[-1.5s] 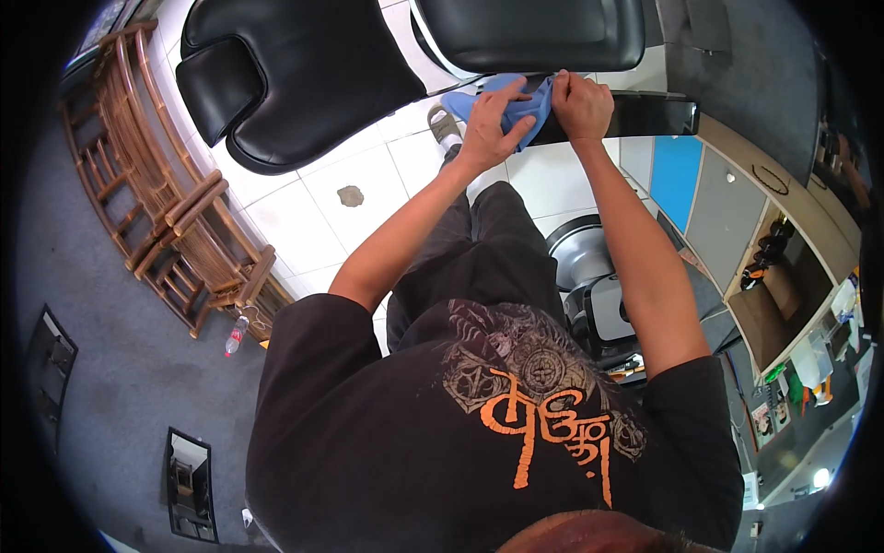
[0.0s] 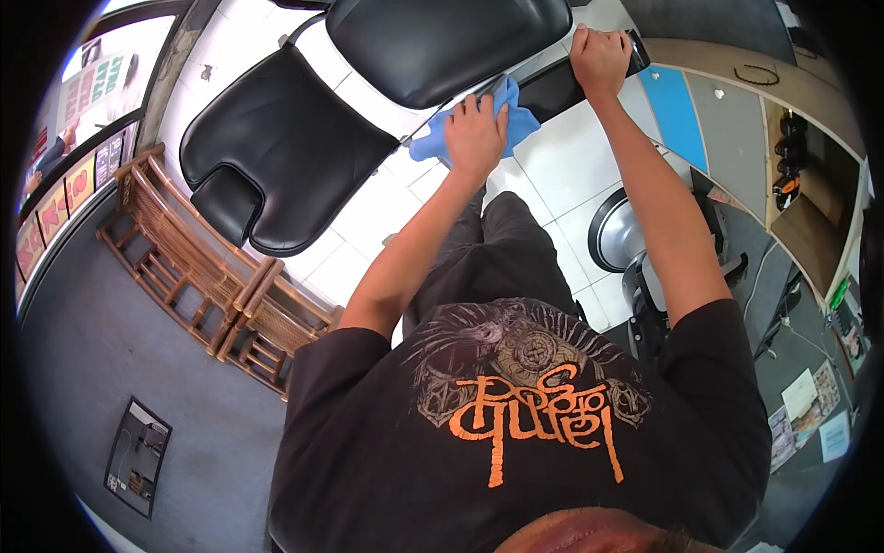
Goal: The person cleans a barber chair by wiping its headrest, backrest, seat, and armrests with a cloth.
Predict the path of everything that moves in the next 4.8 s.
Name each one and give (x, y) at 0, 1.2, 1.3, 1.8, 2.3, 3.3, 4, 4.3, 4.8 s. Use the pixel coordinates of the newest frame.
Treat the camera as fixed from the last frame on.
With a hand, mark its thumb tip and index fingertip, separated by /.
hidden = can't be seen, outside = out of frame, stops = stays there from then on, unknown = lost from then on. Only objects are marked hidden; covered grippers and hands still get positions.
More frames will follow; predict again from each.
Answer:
blue cleaning cloth: (477, 127) (467, 134) (472, 126) (491, 82) (495, 116) (476, 124) (539, 95) (527, 82) (511, 80)
left hand: (507, 110)/(490, 102) (477, 118)/(466, 120) (488, 106)/(478, 111) (512, 78)/(512, 81) (513, 94)/(503, 88) (521, 112)/(502, 85) (545, 62)/(551, 67) (548, 60)/(555, 64) (509, 83)/(502, 81)

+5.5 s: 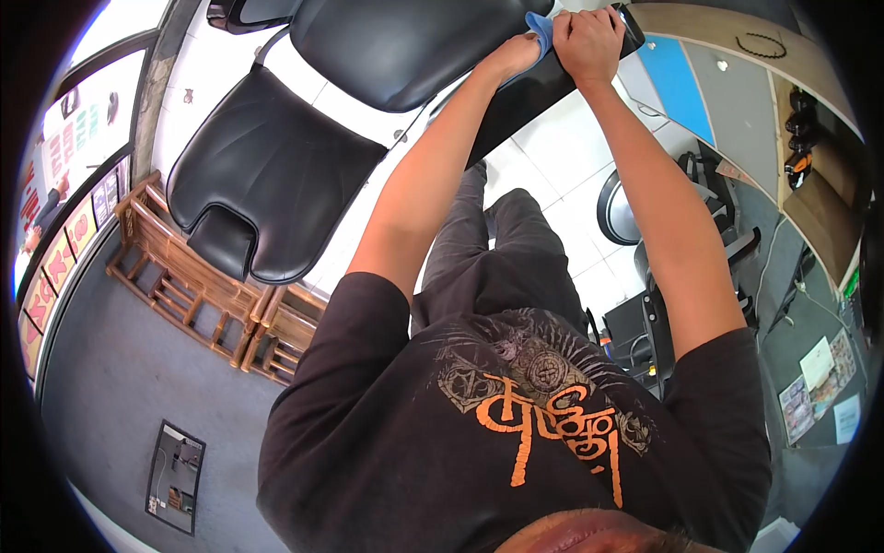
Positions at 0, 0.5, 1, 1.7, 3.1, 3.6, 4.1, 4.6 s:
blue cleaning cloth: (537, 33) (452, 129) (473, 106) (437, 150) (497, 103) (535, 74) (557, 77) (550, 78)
left hand: (544, 36)/(539, 39) (476, 142)/(462, 105) (511, 93)/(496, 78) (451, 161)/(433, 130) (541, 93)/(524, 51) (591, 72)/(563, 29) (584, 138)/(553, 123) (410, 158)/(423, 161)
right hand: (563, 13)/(570, 27) (564, 13)/(571, 29) (565, 11)/(572, 27) (564, 14)/(572, 29) (568, 13)/(564, 22) (663, 48)/(657, 41) (555, 62)/(550, 37) (553, 83)/(539, 39)

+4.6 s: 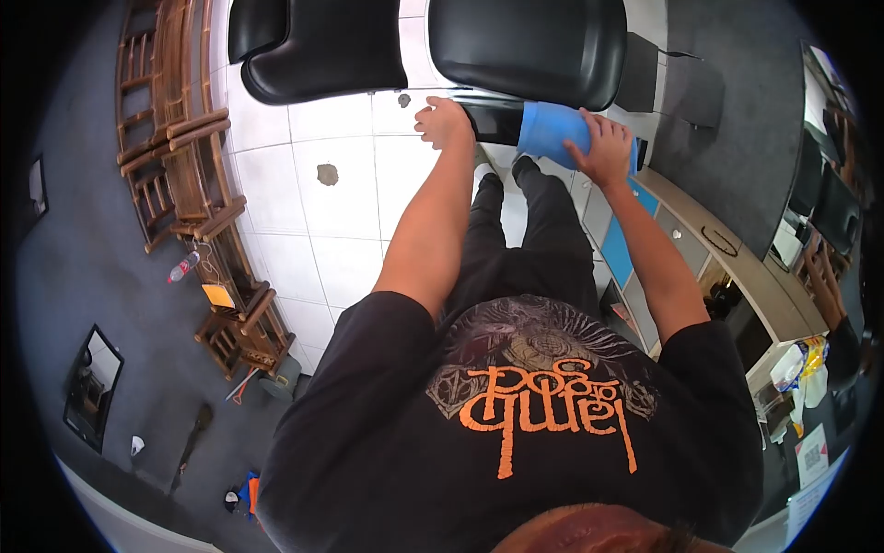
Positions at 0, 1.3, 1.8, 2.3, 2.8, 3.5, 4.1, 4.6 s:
blue cleaning cloth: (566, 135) (602, 135) (506, 115) (574, 131) (503, 106) (586, 122) (603, 118) (634, 135)
right hand: (566, 140)/(584, 111) (599, 124)/(605, 123) (464, 93)/(471, 105) (563, 113)/(565, 124) (493, 98)/(507, 106) (573, 115)/(583, 132) (608, 124)/(612, 128) (647, 140)/(631, 139)

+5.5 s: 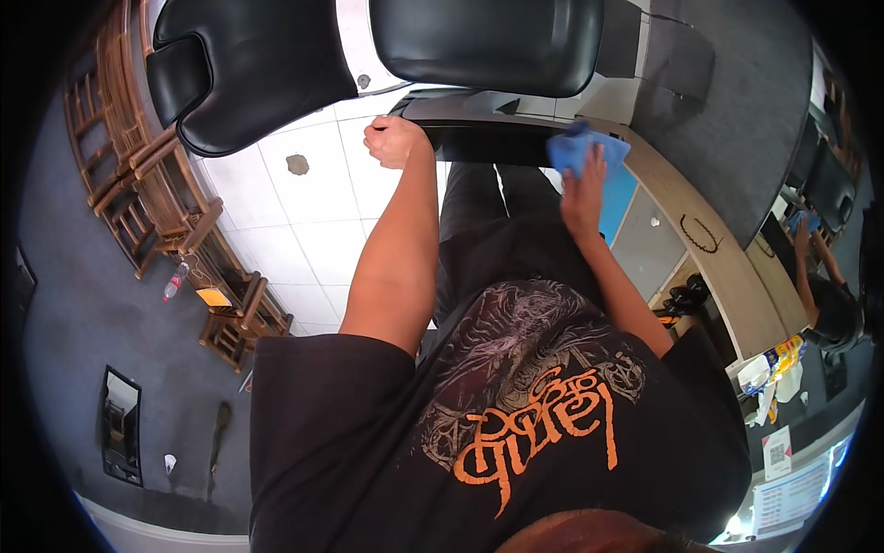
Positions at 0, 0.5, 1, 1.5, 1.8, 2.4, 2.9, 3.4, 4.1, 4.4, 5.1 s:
blue cleaning cloth: (583, 151) (476, 128) (529, 115) (502, 108) (583, 130) (511, 134) (603, 137) (496, 167) (595, 159) (576, 161) hidden
right hand: (568, 171)/(579, 145) (479, 137)/(473, 116) (526, 110)/(531, 119) (516, 109)/(524, 117) (587, 142)/(590, 132) (509, 159)/(490, 131) (621, 137)/(607, 118) (509, 155)/(497, 143) (599, 170)/(596, 154) (574, 176)/(573, 164) (515, 130)/(510, 119)

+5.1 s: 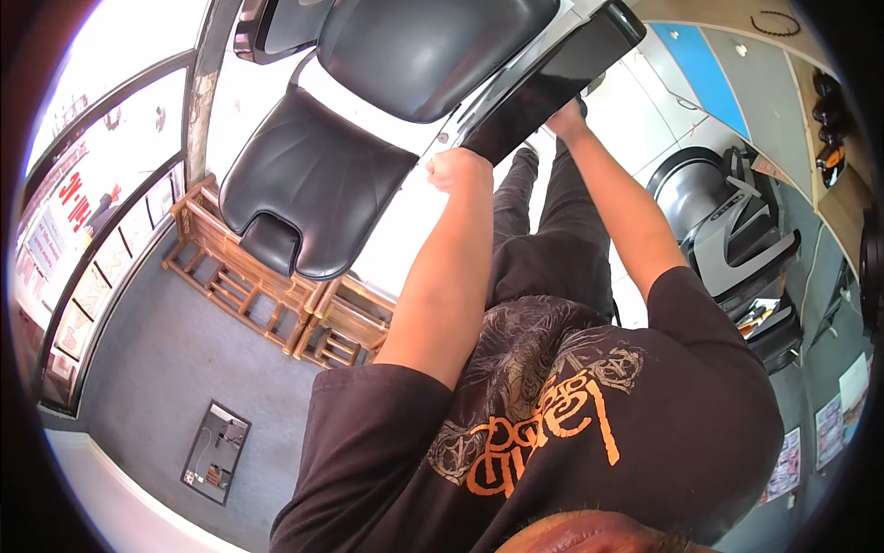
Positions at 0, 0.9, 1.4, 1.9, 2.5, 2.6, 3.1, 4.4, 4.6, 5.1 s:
blue cleaning cloth: hidden (597, 104) (513, 75) (573, 25) (549, 132) (562, 127) outside (591, 88) (525, 145) (590, 110)
right hand: (555, 78)/(541, 73) (585, 62)/(583, 56) (525, 76)/(525, 67) (567, 34)/(565, 29) (556, 89)/(538, 92) (585, 78)/(566, 75) outside (598, 73)/(586, 62) (540, 116)/(534, 106) (594, 105)/(595, 106)

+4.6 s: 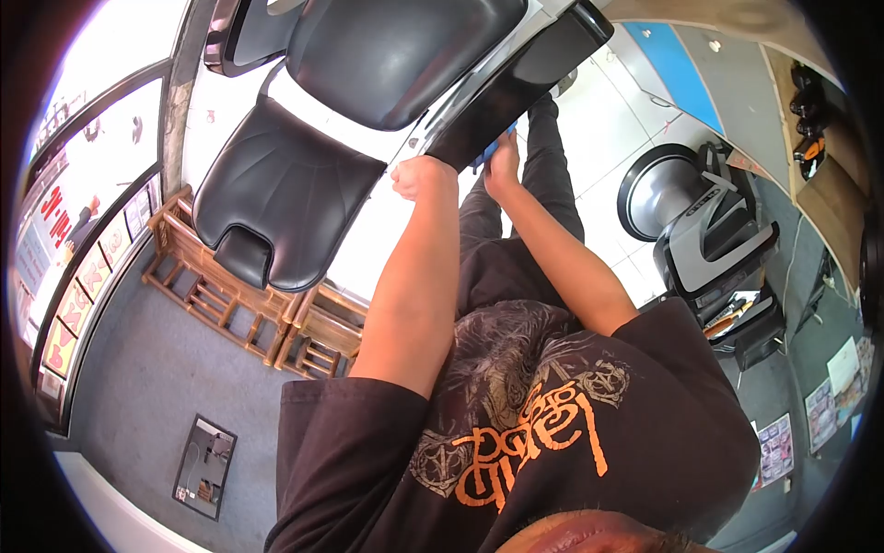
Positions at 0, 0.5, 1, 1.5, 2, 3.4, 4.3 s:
blue cleaning cloth: (492, 149) (559, 112) (514, 124) (498, 106) (475, 83) (542, 269) (491, 276)
left hand: (393, 183)/(408, 176) (393, 185)/(407, 179) (395, 176)/(404, 174) (401, 173)/(408, 174) (394, 179)/(407, 174) (420, 320)/(421, 326) (377, 356)/(388, 359)
right hand: (507, 120)/(501, 110) (563, 107)/(564, 107) (508, 82)/(508, 76) (508, 86)/(504, 80) (514, 97)/(501, 89) (557, 272)/(561, 258) (493, 278)/(503, 269)

